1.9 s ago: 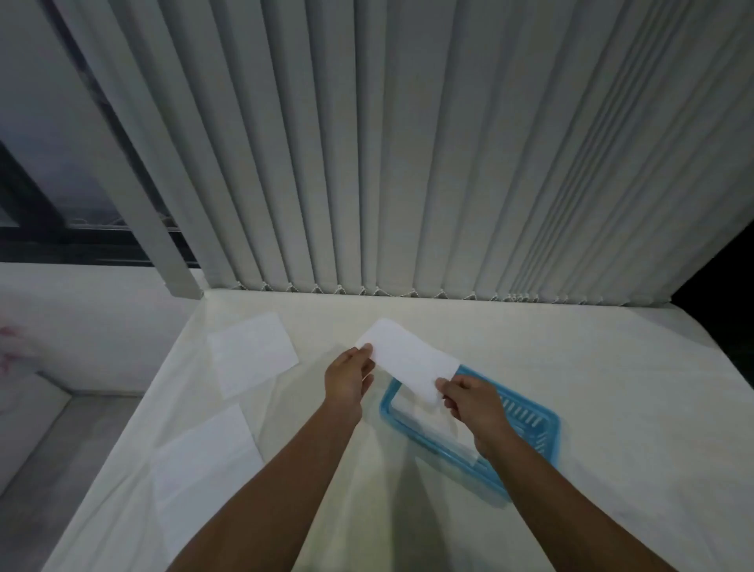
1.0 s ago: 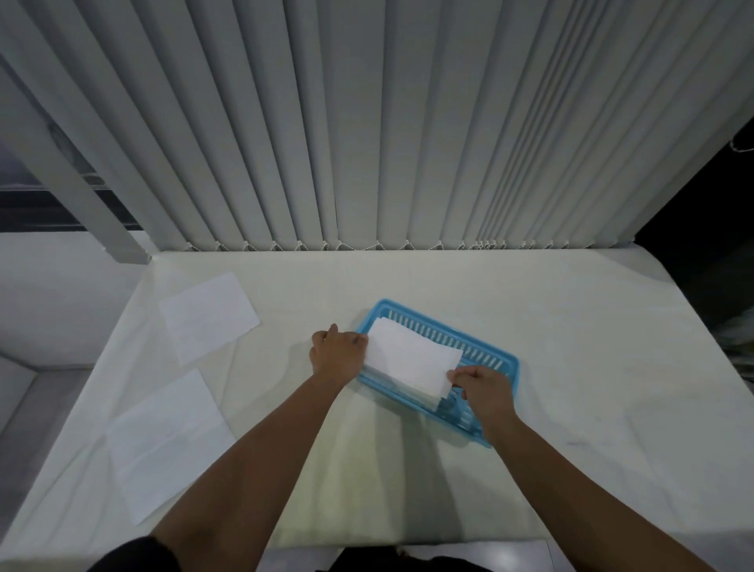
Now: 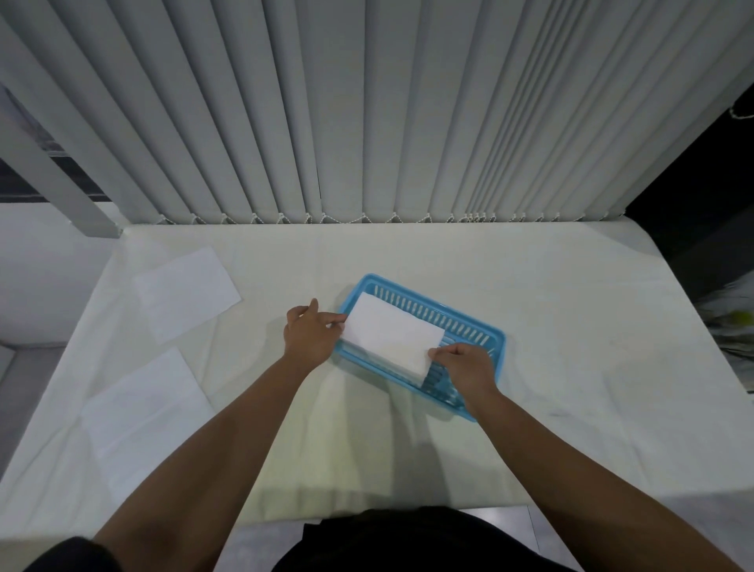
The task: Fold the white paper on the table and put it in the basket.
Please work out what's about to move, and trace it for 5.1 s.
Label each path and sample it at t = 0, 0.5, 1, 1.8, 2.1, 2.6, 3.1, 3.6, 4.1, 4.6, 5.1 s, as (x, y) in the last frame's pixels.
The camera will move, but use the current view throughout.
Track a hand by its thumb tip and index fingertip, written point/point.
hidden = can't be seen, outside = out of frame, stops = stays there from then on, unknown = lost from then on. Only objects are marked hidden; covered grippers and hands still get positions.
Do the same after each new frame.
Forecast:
blue plastic basket: (418, 346) (418, 346) (418, 346) (420, 348) (412, 344) (324, 341) (289, 347) (285, 343) (293, 349) stops
white paper sheet: (392, 334) (393, 334) (392, 333) (396, 338) (384, 332) (292, 330) (257, 333) (251, 332) (240, 335) stops
white paper sheet: (146, 419) (146, 419) (146, 419) (146, 419) (146, 419) (146, 419) (146, 419) (146, 419) (146, 419) (135, 427) (95, 434)
left hand: (336, 319)/(335, 310) (327, 326)/(339, 312) (337, 333)/(342, 311) (345, 325)/(341, 327) (329, 309)/(335, 318) (231, 305)/(242, 315) (211, 315)/(223, 314) (214, 327)/(219, 313) (171, 338)/(172, 321) (89, 411)/(87, 387) (62, 412)/(78, 405)
right hand: (429, 349)/(435, 357) (433, 348)/(436, 357) (433, 346)/(434, 356) (461, 368)/(490, 355) (454, 358)/(476, 347) (369, 356)/(396, 338) (327, 373)/(379, 359) (316, 387)/(363, 367) (242, 373)/(266, 335) (142, 373)/(136, 345) (132, 366)/(141, 368)

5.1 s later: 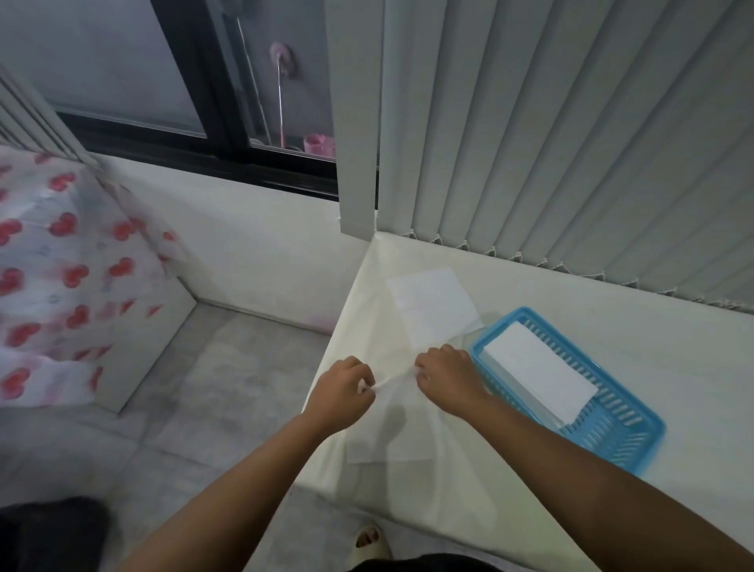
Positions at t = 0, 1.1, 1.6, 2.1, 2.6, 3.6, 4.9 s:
white paper sheet: (392, 419) (397, 337) (491, 334) (552, 368) (550, 374) (546, 372) (529, 365)
left hand: (369, 389)/(371, 386) (402, 351)/(406, 347) (447, 310)/(450, 315) (499, 331)/(498, 328) (499, 326)/(497, 328) (497, 327)/(494, 330) (448, 299)/(445, 292)
right hand: (421, 365)/(418, 368) (424, 367)/(418, 382) (515, 364)/(524, 386) (586, 397)/(585, 411) (587, 405)/(587, 419) (589, 407)/(578, 428) (521, 312)/(526, 331)

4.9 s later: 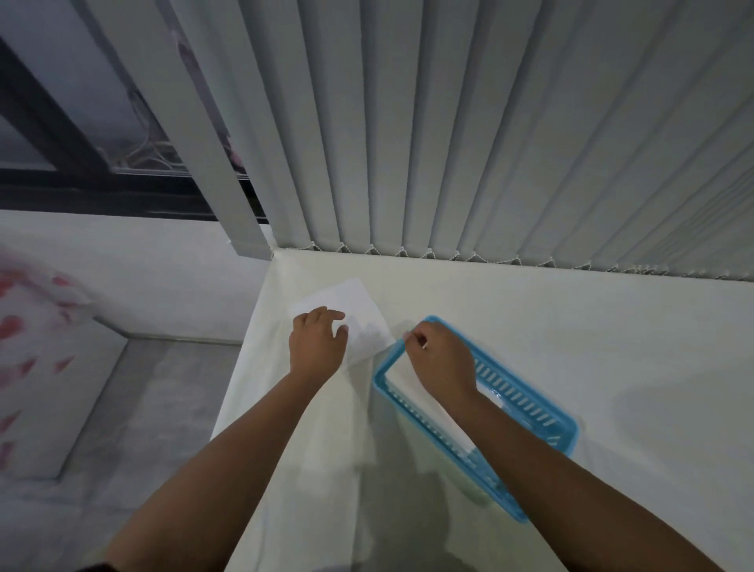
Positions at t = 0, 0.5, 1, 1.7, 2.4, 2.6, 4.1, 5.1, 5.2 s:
white paper sheet: (351, 318) (337, 325) (346, 339) (350, 347) (339, 323) (330, 311) (451, 391) (445, 389) (444, 389)
left hand: (341, 324)/(339, 315) (306, 308)/(301, 288) (302, 305)/(312, 301) (321, 328)/(322, 326) (327, 318)/(319, 309) (333, 313)/(333, 308) (386, 353)/(393, 354) (391, 347)/(397, 345) (391, 349)/(396, 346)
right hand: (410, 332)/(418, 352) (351, 278)/(355, 284) (349, 286)/(346, 284) (377, 323)/(359, 325) (365, 306)/(367, 318) (356, 318)/(357, 354) (484, 432)/(501, 450) (481, 418)/(479, 431) (480, 420)/(479, 431)

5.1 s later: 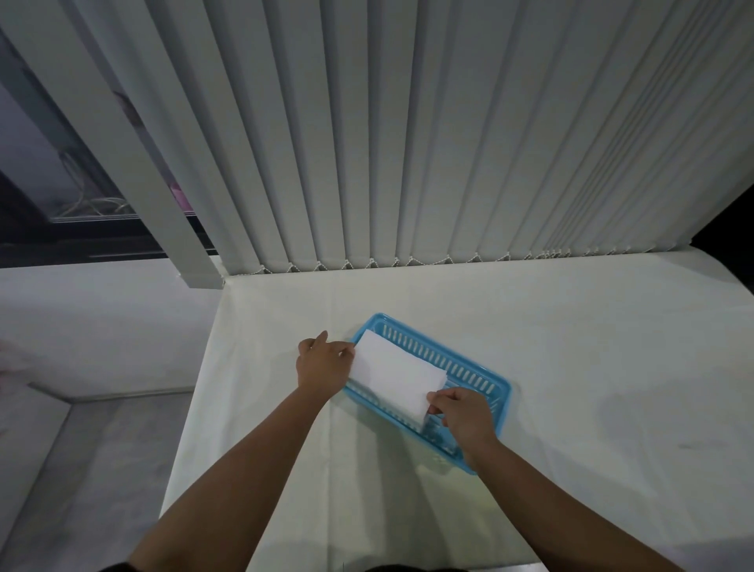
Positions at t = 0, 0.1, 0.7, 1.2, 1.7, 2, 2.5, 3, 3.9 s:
blue plastic basket: (424, 390) (424, 390) (424, 390) (424, 390) (421, 390) (425, 390) (472, 350) (599, 298) (620, 282)
white paper sheet: (397, 374) (397, 374) (397, 375) (394, 373) (395, 376) (399, 378) (456, 344) (597, 293) (625, 280)
left hand: (345, 344)/(351, 344) (345, 346)/(351, 345) (352, 348)/(352, 333) (379, 376)/(364, 338) (357, 337)/(343, 328) (369, 334)/(370, 344) (424, 312)/(414, 312) (569, 276)/(549, 279) (591, 270)/(556, 267)
right hand: (431, 393)/(430, 403) (430, 395)/(431, 405) (430, 393)/(439, 397) (409, 407)/(422, 366) (455, 396)/(499, 381) (466, 404)/(514, 403) (532, 357)/(566, 354) (674, 279)/(685, 277) (677, 257)/(690, 246)

